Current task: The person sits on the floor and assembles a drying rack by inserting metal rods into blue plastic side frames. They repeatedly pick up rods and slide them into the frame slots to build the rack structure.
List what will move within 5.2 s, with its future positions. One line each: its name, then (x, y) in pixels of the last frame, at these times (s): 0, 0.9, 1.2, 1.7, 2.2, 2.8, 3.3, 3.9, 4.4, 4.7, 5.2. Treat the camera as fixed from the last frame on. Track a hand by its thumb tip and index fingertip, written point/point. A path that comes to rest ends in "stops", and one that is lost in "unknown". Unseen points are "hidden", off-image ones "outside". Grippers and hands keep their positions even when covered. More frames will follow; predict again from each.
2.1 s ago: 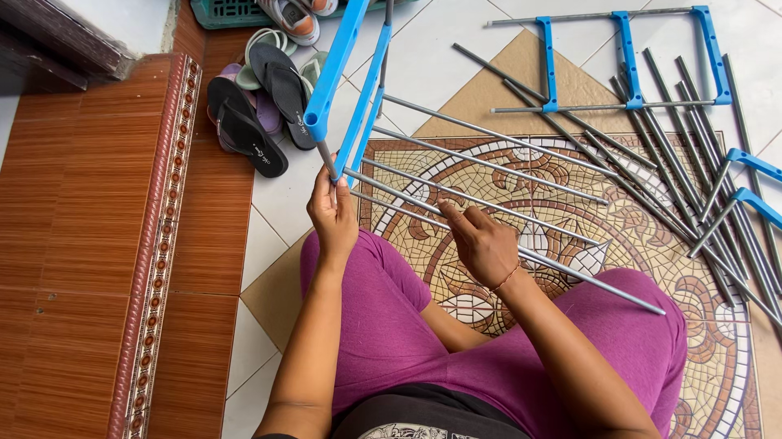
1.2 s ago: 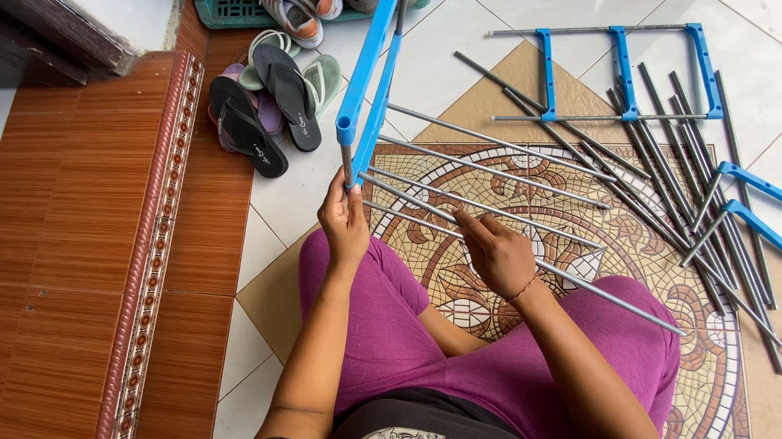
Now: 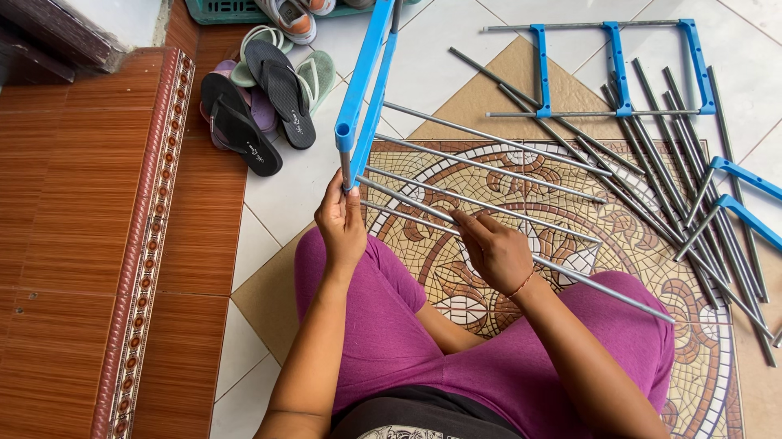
blue rack side frame with attached rods: (370, 100) (373, 99) (375, 97) (374, 98) (384, 107) (380, 102) (376, 105) (396, 116) (380, 121) stops
metal rod: (517, 250) (513, 238) (523, 236) (521, 231) (522, 224) (528, 227) (539, 223) (546, 227) (524, 227) stops
metal rod: (579, 152) (579, 152) (579, 152) (579, 152) (579, 152) (579, 152) (579, 152) (579, 152) (579, 152) (585, 157) (607, 173)
left hand: (354, 189)/(349, 166) (360, 186)/(351, 161) (362, 189)/(354, 165) (363, 194)/(352, 170) (371, 194)/(365, 172) (373, 198)/(364, 173) (369, 195)/(354, 172) (476, 250)/(465, 231) (478, 255)/(481, 238) stops
right hand: (460, 232)/(454, 209) (451, 219)/(461, 226) (451, 215)/(455, 229) (463, 214)/(466, 201) (445, 217)/(467, 219) (446, 215)/(467, 219) (487, 231)/(505, 195) (723, 259)/(723, 258) (662, 234)/(670, 223) (663, 239)/(667, 237) (687, 259)/(692, 257)

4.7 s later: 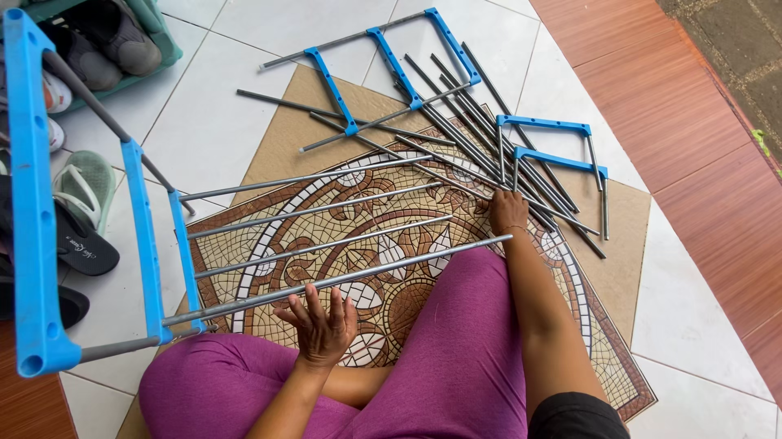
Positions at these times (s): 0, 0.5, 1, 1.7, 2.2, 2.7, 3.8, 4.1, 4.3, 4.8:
metal rod: (337, 279) (340, 277) (335, 276) (355, 286) stops
metal rod: (407, 160) (424, 171) (493, 208) (494, 208) (416, 242) (407, 243) (390, 227) (384, 230) (383, 223) (376, 224)
left hand: (349, 299)/(334, 293) (349, 299)/(332, 290) (347, 305)/(329, 292) (344, 302)/(337, 279) (296, 263)/(317, 254) (294, 257)/(317, 248) (185, 271)/(172, 237) (194, 274)/(178, 236) (198, 279)/(186, 240) (195, 279)/(186, 237)
right hand: (494, 201)/(497, 198) (512, 213)/(515, 210) (615, 212)/(609, 223) (678, 243)/(646, 243) (595, 205)/(572, 209) (353, 266)/(347, 241) (313, 243)/(298, 230) (310, 244)/(297, 231) (308, 243)/(302, 232) (307, 243)/(305, 232)

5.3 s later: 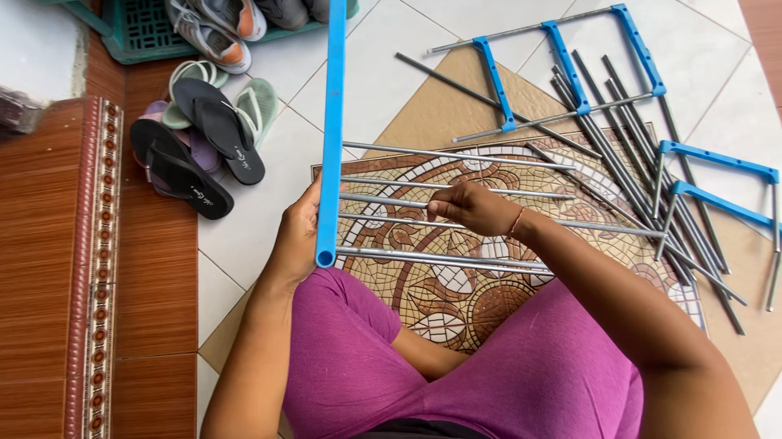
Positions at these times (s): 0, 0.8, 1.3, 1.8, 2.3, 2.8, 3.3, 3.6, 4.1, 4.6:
blue rack side frame with attached rods: (332, 152) (322, 161) (325, 162) (327, 160) (323, 161) (349, 163) (331, 166) (323, 163) stops
metal rod: (489, 261) (489, 261) (489, 261) (489, 261) (489, 261) (489, 261) (475, 259) (466, 257) stops
metal rod: (503, 215) (484, 209) (480, 223) (486, 212) (495, 213) stops
metal rod: (637, 223) (637, 223) (637, 223) (637, 223) (637, 223) (637, 223) (637, 223) (639, 215) (653, 240) (666, 274)
left hand: (337, 214)/(336, 174) (332, 210)/(328, 172) (330, 211)/(328, 172) (334, 207)/(327, 170) (320, 203)/(310, 170) (388, 282)/(365, 263) (477, 291)/(493, 278) (479, 295)/(494, 281) (476, 294)/(489, 278) (475, 295)/(489, 278)
right hand: (427, 207)/(431, 219) (410, 211)/(428, 208) (408, 215)/(414, 220) (411, 217)/(425, 204) (490, 194)/(497, 177) (706, 216)/(703, 216) (650, 234)/(651, 234) (630, 229)/(637, 220) (640, 243)/(642, 242) (654, 281)/(659, 276)

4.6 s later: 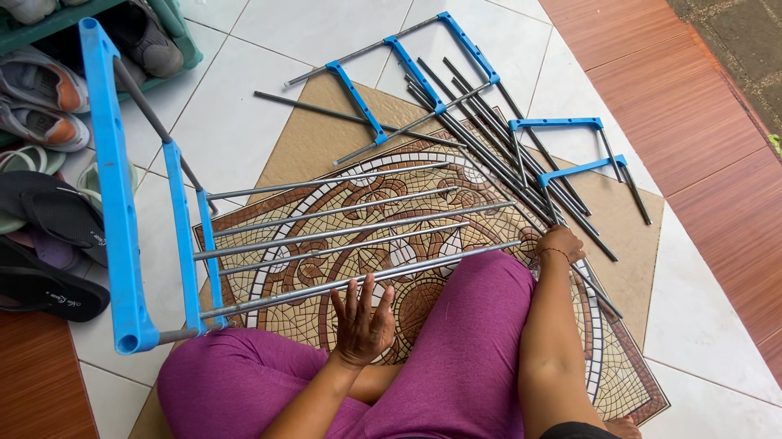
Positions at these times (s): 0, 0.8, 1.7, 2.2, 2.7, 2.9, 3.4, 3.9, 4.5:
blue rack side frame with attached rods: (178, 232) (170, 211) (170, 211) (170, 211) (167, 208) (171, 206) stops
metal rod: (362, 279) (381, 271) stops
metal rod: (541, 233) (495, 208) (412, 263) (420, 223) (378, 200) (369, 196) (358, 195) (360, 191) (352, 177)
left hand: (388, 307)/(390, 288) (368, 294)/(343, 261) (287, 243)/(312, 242) (316, 376)/(319, 316) (167, 224)/(158, 202) (201, 224)/(183, 187) (201, 222)/(191, 195) (201, 221)/(191, 192) (193, 228)/(184, 192)
right hand: (544, 239)/(547, 233) (509, 200)/(515, 196) (413, 249)/(419, 227) (384, 214)/(380, 203) (348, 198)/(344, 190) (345, 196)/(344, 190) (342, 196)/(342, 190) (345, 195)/(346, 191) (339, 188)/(347, 190)

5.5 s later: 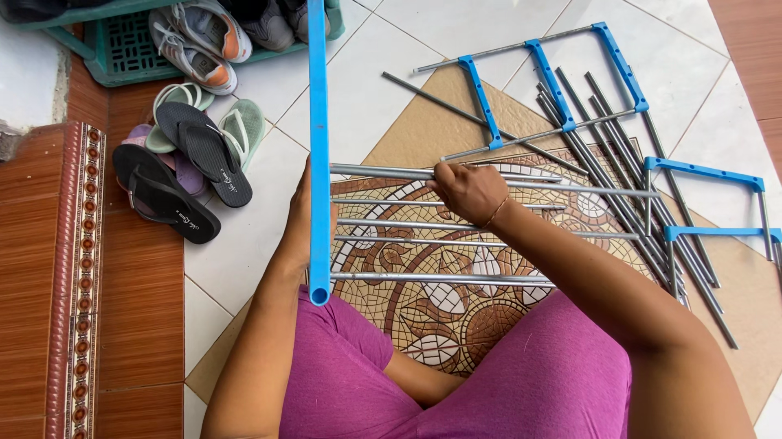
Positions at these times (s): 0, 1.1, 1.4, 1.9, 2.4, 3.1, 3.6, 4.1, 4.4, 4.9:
blue rack side frame with attached rods: (320, 168) (320, 170) (321, 169) (324, 174) (330, 172) (320, 174) (312, 183) (325, 190) (343, 205) (332, 187)
metal rod: (494, 182) (503, 162) (495, 175) (483, 190) (496, 184) (494, 193) (488, 193) (504, 210) stops
left hand: (330, 200)/(314, 147) (331, 204)/(307, 152) (328, 215)/(313, 152) (327, 215)/(313, 151) (341, 202)/(318, 155) (332, 217)/(325, 168) (326, 208)/(310, 157) (262, 227)/(271, 187) (358, 314)/(325, 252) (333, 281)/(322, 250)
right hand: (428, 184)/(449, 184) (418, 169)/(427, 163) (406, 178)/(428, 179) (404, 185)/(405, 196) (410, 182)/(419, 191) (395, 187)/(415, 195) (416, 189)/(427, 159) (679, 234)/(660, 240) (632, 236)/(626, 246) (629, 234)/(622, 238)

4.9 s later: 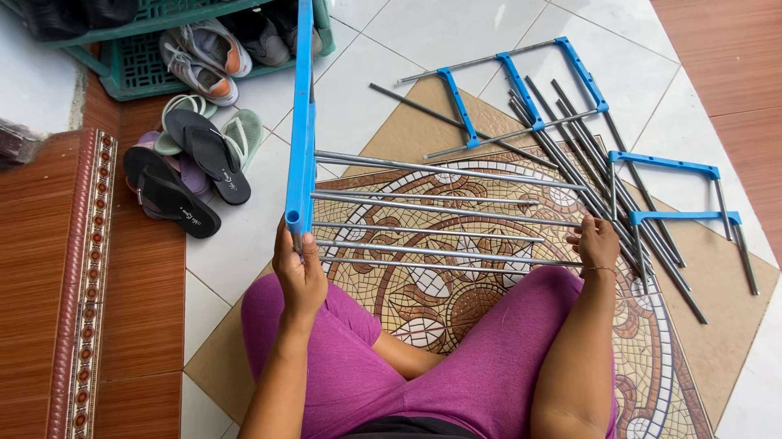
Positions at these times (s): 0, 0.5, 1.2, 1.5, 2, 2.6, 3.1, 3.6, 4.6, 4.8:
blue rack side frame with attached rods: (303, 146) (296, 157) (308, 157) (295, 160) (276, 158) (276, 158) (277, 144) stops
metal rod: (447, 254) (447, 254) (447, 254) (413, 244) (397, 242) (401, 241) (417, 246) stops
metal rod: hidden hidden hidden hidden (587, 196) (590, 207) (621, 158) (464, 235) (496, 248) (519, 248)
left hand: (306, 234)/(297, 209) (285, 223)/(278, 195) (407, 276)/(387, 255) (464, 284)/(481, 272) (440, 274)/(451, 259) (444, 275)/(457, 258) (422, 262)/(430, 240) (351, 209)/(368, 197) (364, 239)/(376, 226) (367, 292)/(382, 289)
right hand: (588, 215)/(583, 220) (572, 219)/(566, 223) (621, 218)/(603, 223) (615, 228)/(611, 229) (584, 222)/(592, 215) (595, 226)/(601, 228) (653, 239)/(656, 241) (546, 270)/(542, 268) (435, 231)/(429, 215) (464, 219)/(460, 204)

